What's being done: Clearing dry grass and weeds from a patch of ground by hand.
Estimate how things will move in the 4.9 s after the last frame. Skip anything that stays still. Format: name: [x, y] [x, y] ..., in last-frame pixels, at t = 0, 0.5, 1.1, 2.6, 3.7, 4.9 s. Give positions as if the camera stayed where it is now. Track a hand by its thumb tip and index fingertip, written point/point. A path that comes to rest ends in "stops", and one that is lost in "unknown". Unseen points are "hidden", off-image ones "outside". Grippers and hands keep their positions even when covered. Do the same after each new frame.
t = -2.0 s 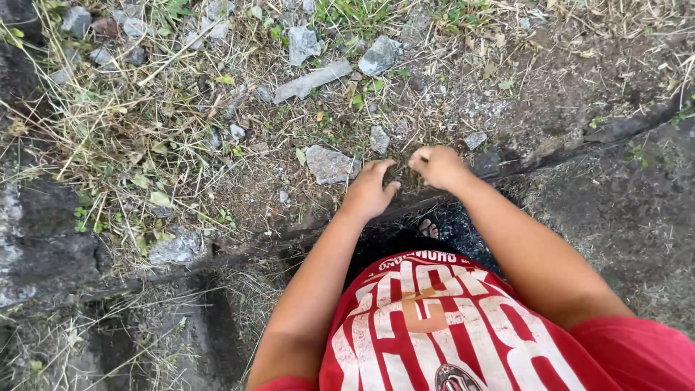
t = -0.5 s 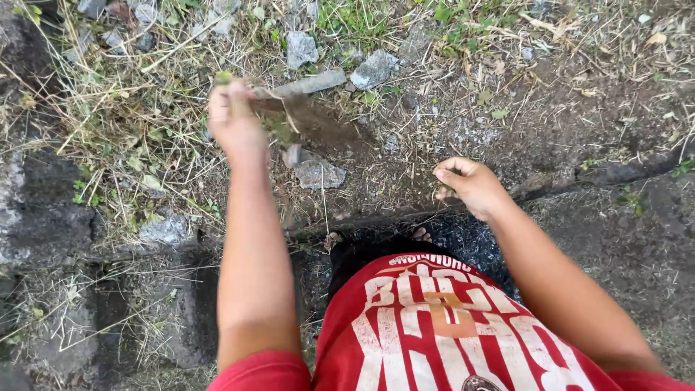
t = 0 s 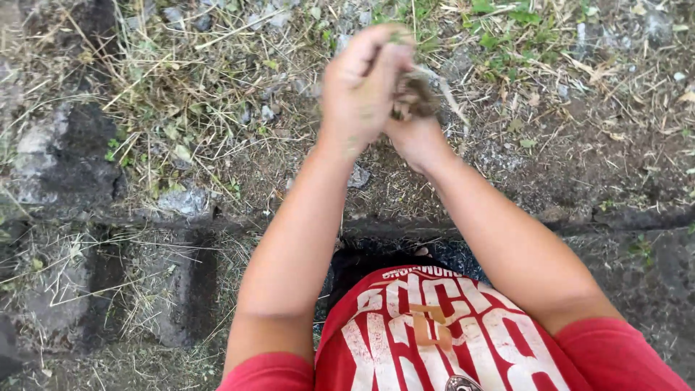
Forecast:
weed clump with soil-covered roots: [410, 92] [420, 143] [122, 52] hidden hidden hidden
left hand: [389, 46]/[397, 31] [393, 137]/[405, 136] [106, 52]/[106, 45] [392, 125]/[391, 124] [458, 140]/[449, 120] [465, 162]/[459, 145]
right hand: [375, 110]/[384, 80] [403, 150]/[406, 142] [354, 112]/[350, 107] [497, 125]/[491, 122] [494, 95]/[497, 97] [536, 115]/[540, 112]

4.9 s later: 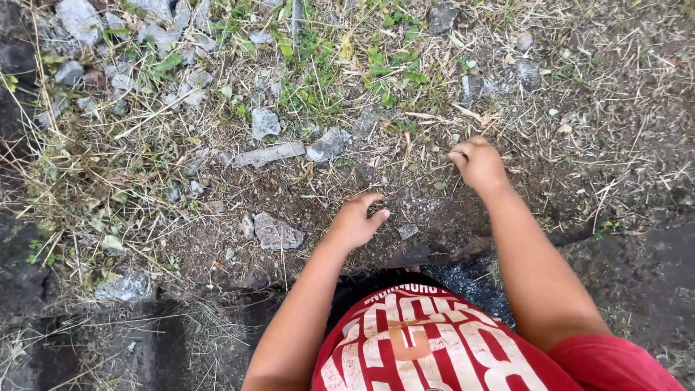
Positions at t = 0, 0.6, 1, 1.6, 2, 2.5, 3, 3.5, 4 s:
left hand: [388, 213]/[383, 195] [404, 210]/[398, 192] [400, 214]/[395, 199] [376, 223]/[372, 207] [329, 238]/[329, 222] [202, 276]/[198, 257] [266, 255]/[247, 213] [397, 271]/[376, 219] [420, 217]/[424, 210]
right hand: [450, 154]/[453, 150] [405, 182]/[412, 156] [465, 122]/[465, 103] [425, 195]/[421, 174] [364, 212]/[362, 203] outside/[20, 150] [277, 194]/[253, 191] [402, 169]/[395, 165] [512, 179]/[550, 162]

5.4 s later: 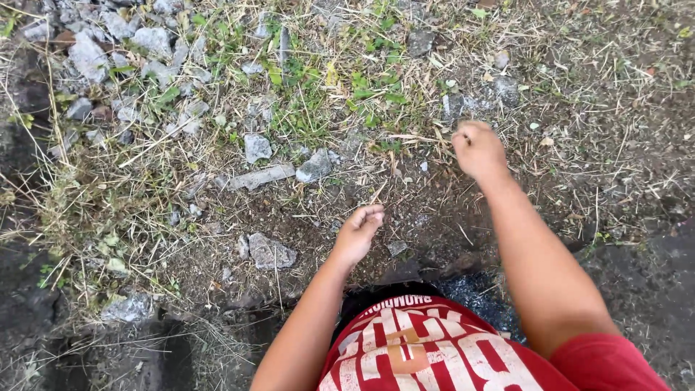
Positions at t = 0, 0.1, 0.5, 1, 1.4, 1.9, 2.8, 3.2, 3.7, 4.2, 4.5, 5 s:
bunch of green weeds with a yellow leaf: hidden hidden hidden [372, 117] [375, 120] [363, 101] [387, 82] [375, 72] [377, 114] [379, 106] [380, 95] [395, 109]
left hand: [380, 217]/[384, 209] [378, 221]/[381, 213] [374, 219]/[372, 210] [366, 170]/[357, 143] [367, 166]/[357, 147] [369, 165]/[359, 150] [367, 167]/[362, 150] [368, 165]/[362, 149] [367, 167]/[360, 146] [369, 163]/[361, 146] [369, 162]/[359, 142] [377, 167]/[372, 150]
right hand: [458, 134]/[457, 137] [453, 128]/[448, 132] [408, 207]/[407, 216] [392, 108]/[398, 91] [378, 120]/[382, 118] [356, 108]/[366, 89] [379, 88]/[403, 75] [367, 91]/[389, 65] [375, 130]/[372, 113] [378, 117]/[376, 106] [379, 88]/[389, 86] [379, 120]/[400, 112]

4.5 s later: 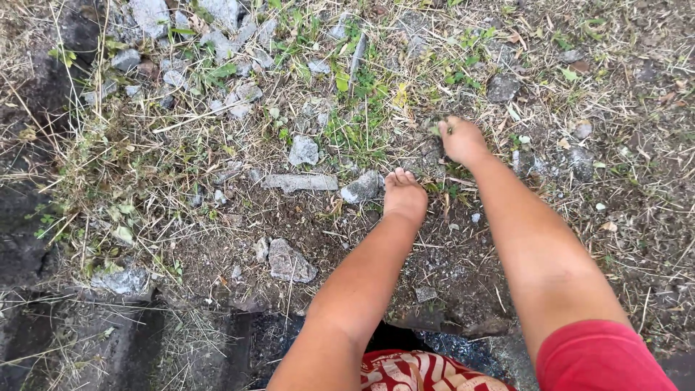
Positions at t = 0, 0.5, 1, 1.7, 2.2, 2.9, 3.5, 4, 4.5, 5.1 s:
bunch of green weeds with a yellow leaf: [439, 129] [460, 152] [412, 80] [435, 68] [426, 102] [360, 156] [331, 116] [355, 120] [424, 166] [408, 179]
handful of leafy green weeds and grass: hidden hidden hidden hidden hidden hidden hidden hidden [348, 129] [370, 153]
left hand: [412, 195]/[407, 172] [419, 202]/[416, 182] [416, 199]/[411, 176] [411, 200]/[408, 178] [412, 200]/[409, 179] [417, 208]/[415, 185] [385, 242]/[379, 223] [363, 248]/[360, 230] [363, 155]/[361, 133] [370, 158]/[375, 153]
right hand: [441, 123]/[449, 122] [443, 160]/[463, 156] [409, 101]/[412, 101] [449, 70]/[447, 55] [429, 109]/[436, 110] [365, 166]/[370, 158] [336, 138]/[338, 118] [342, 124]/[345, 118] [408, 166]/[413, 162] [398, 174]/[404, 173]

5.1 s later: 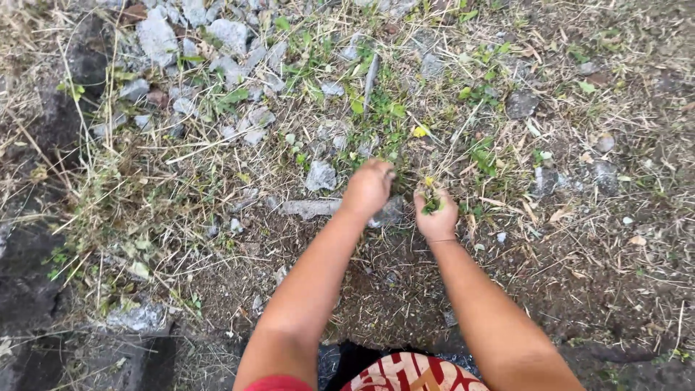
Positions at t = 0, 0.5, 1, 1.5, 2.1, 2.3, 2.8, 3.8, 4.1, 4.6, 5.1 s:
bunch of green weeds with a yellow leaf: [429, 198] [426, 203] [419, 206] [418, 207] [426, 213] [423, 213] [420, 213] [419, 224] [420, 222] [420, 205] [348, 168]
handful of leafy green weeds and grass: [391, 174] [400, 146] [392, 144] [396, 161] [403, 116] [404, 106] [410, 139] [485, 160] [481, 164] [419, 182] [249, 224]
left hand: [391, 180]/[396, 174] [410, 156]/[397, 150] [400, 157]/[388, 149] [397, 162]/[397, 163] [432, 134]/[407, 113] [415, 117]/[412, 113] [414, 137]/[413, 134] [476, 172]/[481, 155] [478, 162]/[484, 154] [417, 184]/[419, 175] [213, 242]/[222, 235]
right hand: [420, 193]/[425, 191] [416, 199]/[424, 195] [411, 201]/[423, 199] [410, 203]/[419, 196] [421, 206]/[428, 197] [419, 204]/[426, 196] [416, 207]/[427, 195] [408, 211]/[420, 189] [416, 211]/[424, 190] [411, 198]/[418, 185] [306, 203]/[320, 189]

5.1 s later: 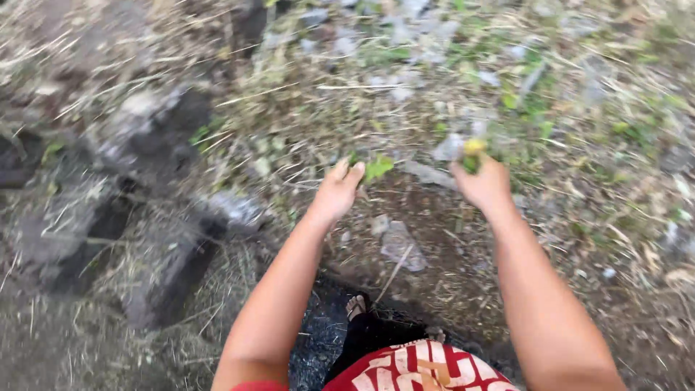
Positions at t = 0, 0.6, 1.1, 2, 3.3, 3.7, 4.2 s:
bunch of green weeds with a yellow leaf: [472, 156] [301, 110] [301, 110] hidden hidden hidden hidden
handful of leafy green weeds and grass: [372, 167] [271, 142] [271, 142] hidden hidden hidden hidden
left hand: [359, 165]/[363, 164] [335, 178]/[322, 131] [432, 275]/[440, 247] outside outside outside outside
right hand: [451, 165]/[462, 160] [348, 139]/[329, 123] [465, 259]/[456, 246] outside outside outside outside

